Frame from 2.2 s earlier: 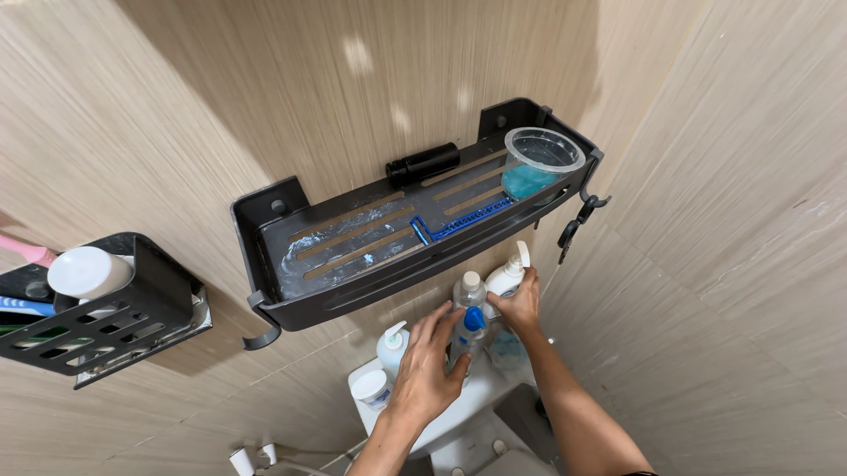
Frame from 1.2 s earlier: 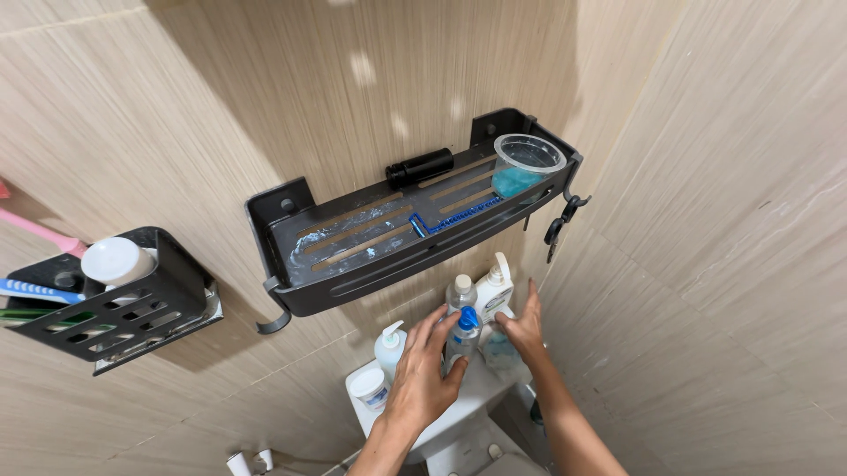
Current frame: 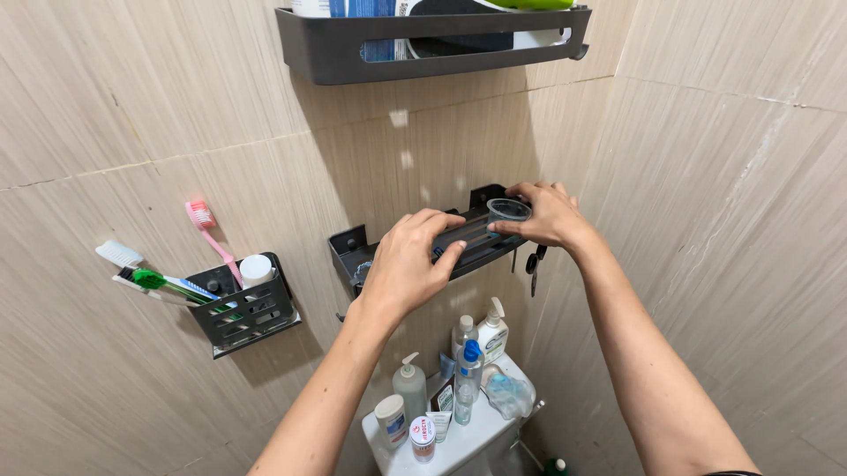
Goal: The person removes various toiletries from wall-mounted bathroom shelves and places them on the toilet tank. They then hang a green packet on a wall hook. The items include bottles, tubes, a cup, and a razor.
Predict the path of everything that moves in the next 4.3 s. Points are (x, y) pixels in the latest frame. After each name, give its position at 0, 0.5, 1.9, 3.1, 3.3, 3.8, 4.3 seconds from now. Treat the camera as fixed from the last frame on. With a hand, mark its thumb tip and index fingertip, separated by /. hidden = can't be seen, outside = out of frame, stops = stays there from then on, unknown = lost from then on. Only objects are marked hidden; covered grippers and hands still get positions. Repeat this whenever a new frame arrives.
clear plastic cup with blue soap: (507, 217) (498, 188) (488, 405) (485, 416) stops
left hand: (461, 247)/(459, 224) (451, 231)/(447, 199) (451, 403)/(444, 363) (456, 362)/(454, 334) (438, 318)/(438, 291) (431, 254)/(426, 237) (429, 259)/(419, 237)
right hand: (493, 234)/(512, 193) (486, 209)/(498, 154) (486, 422)/(489, 378) (519, 314)/(525, 302) (514, 259)/(517, 250) (460, 233)/(442, 212) (448, 237)/(440, 212)

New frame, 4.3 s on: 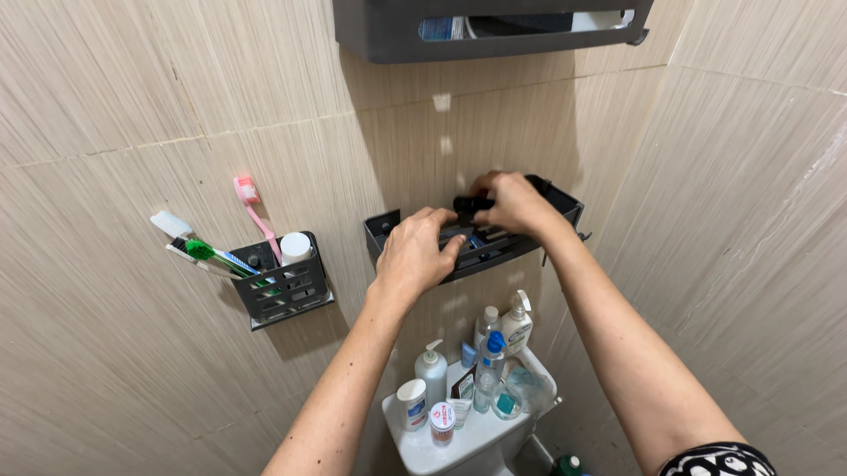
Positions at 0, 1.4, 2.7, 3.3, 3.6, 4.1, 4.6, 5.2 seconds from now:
small black tube: (472, 205) (492, 400) (486, 419) stops
blue disposable razor: (480, 242) (480, 242) (480, 242) (480, 242) (480, 242) (506, 251) (508, 249) (647, 211)
left hand: (461, 239)/(452, 217) (460, 411)/(461, 388) (469, 387)/(471, 361) (455, 273)/(455, 251) (458, 281)/(457, 256) (463, 288)/(460, 268) (465, 290)/(461, 270) (477, 340)/(483, 318)
right hand: (480, 219)/(473, 193) (489, 409)/(493, 396) (510, 367)/(526, 355) (531, 225)/(525, 216) (523, 244)/(512, 237) (520, 243)/(513, 238) (517, 245)/(512, 238) (640, 205)/(635, 189)

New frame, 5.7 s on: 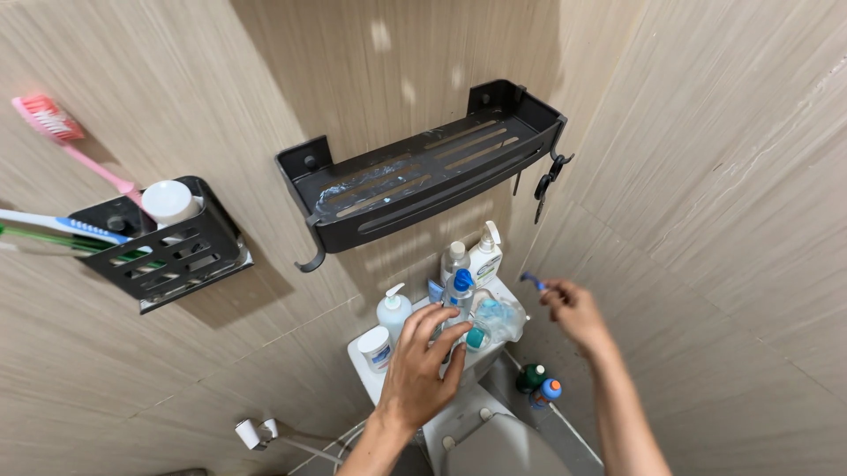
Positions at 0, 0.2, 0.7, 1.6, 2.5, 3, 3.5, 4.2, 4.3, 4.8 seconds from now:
blue disposable razor: (539, 284) (508, 304) (485, 301) (502, 320) stops
left hand: (461, 349)/(468, 326) (458, 354)/(464, 329) (441, 356)/(443, 335) (433, 349)/(434, 323) unknown
right hand: (547, 294)/(542, 288) (508, 308)/(510, 300) (487, 306)/(489, 301) (512, 296)/(520, 282) outside unknown

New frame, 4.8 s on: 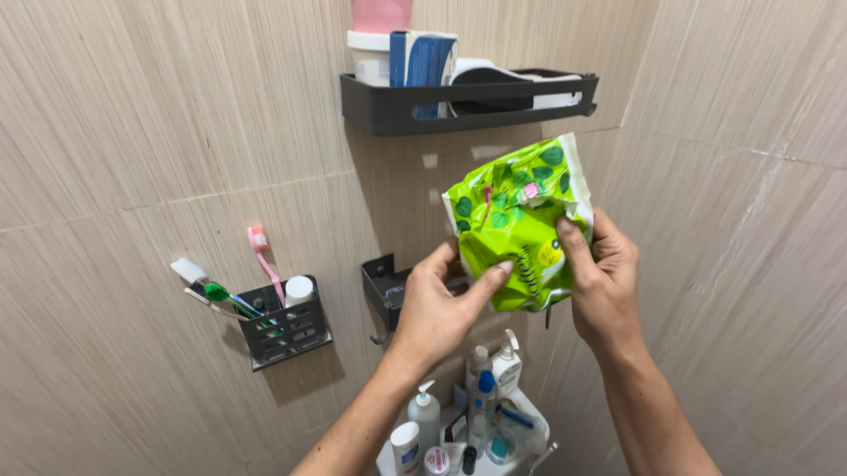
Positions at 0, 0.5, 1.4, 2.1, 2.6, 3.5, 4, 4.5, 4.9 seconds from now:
green Softex packet: (520, 227) (500, 301) (499, 356) (499, 337) (525, 332) (579, 400) (622, 429) outside outside
left hand: (506, 272)/(500, 253) (483, 327)/(483, 302) (468, 346)/(480, 337) (468, 327)/(486, 304) (532, 354)/(514, 318) (569, 345)/(556, 369) (614, 362)/(598, 390) (672, 412)/(677, 422) outside
right hand: (565, 223)/(549, 217) (516, 310)/(513, 280) (518, 347)/(510, 316) (524, 358)/(521, 328) (545, 361)/(540, 340) (585, 389)/(583, 391) (648, 425)/(623, 412) outside/(698, 468) outside

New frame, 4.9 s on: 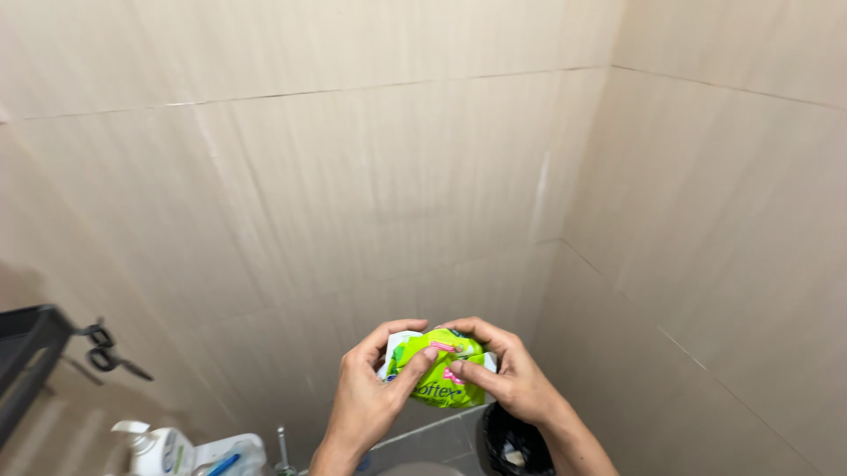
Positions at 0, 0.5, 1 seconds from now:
green Softex packet: (438, 368) (566, 363) outside
left hand: (431, 350)/(425, 328) (555, 349)/(556, 327) (842, 320)/outside
right hand: (456, 366)/(441, 336) (586, 372)/(564, 329) outside

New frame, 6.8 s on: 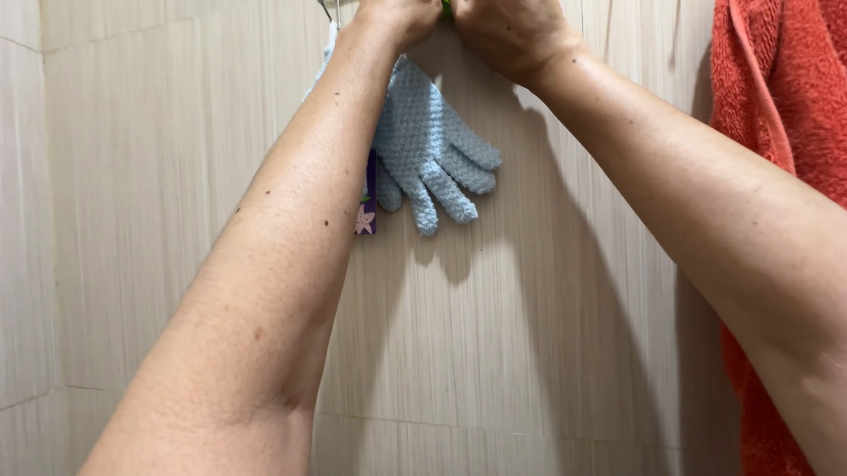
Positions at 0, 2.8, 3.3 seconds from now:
left hand: outside (213, 148)/(191, 147) outside

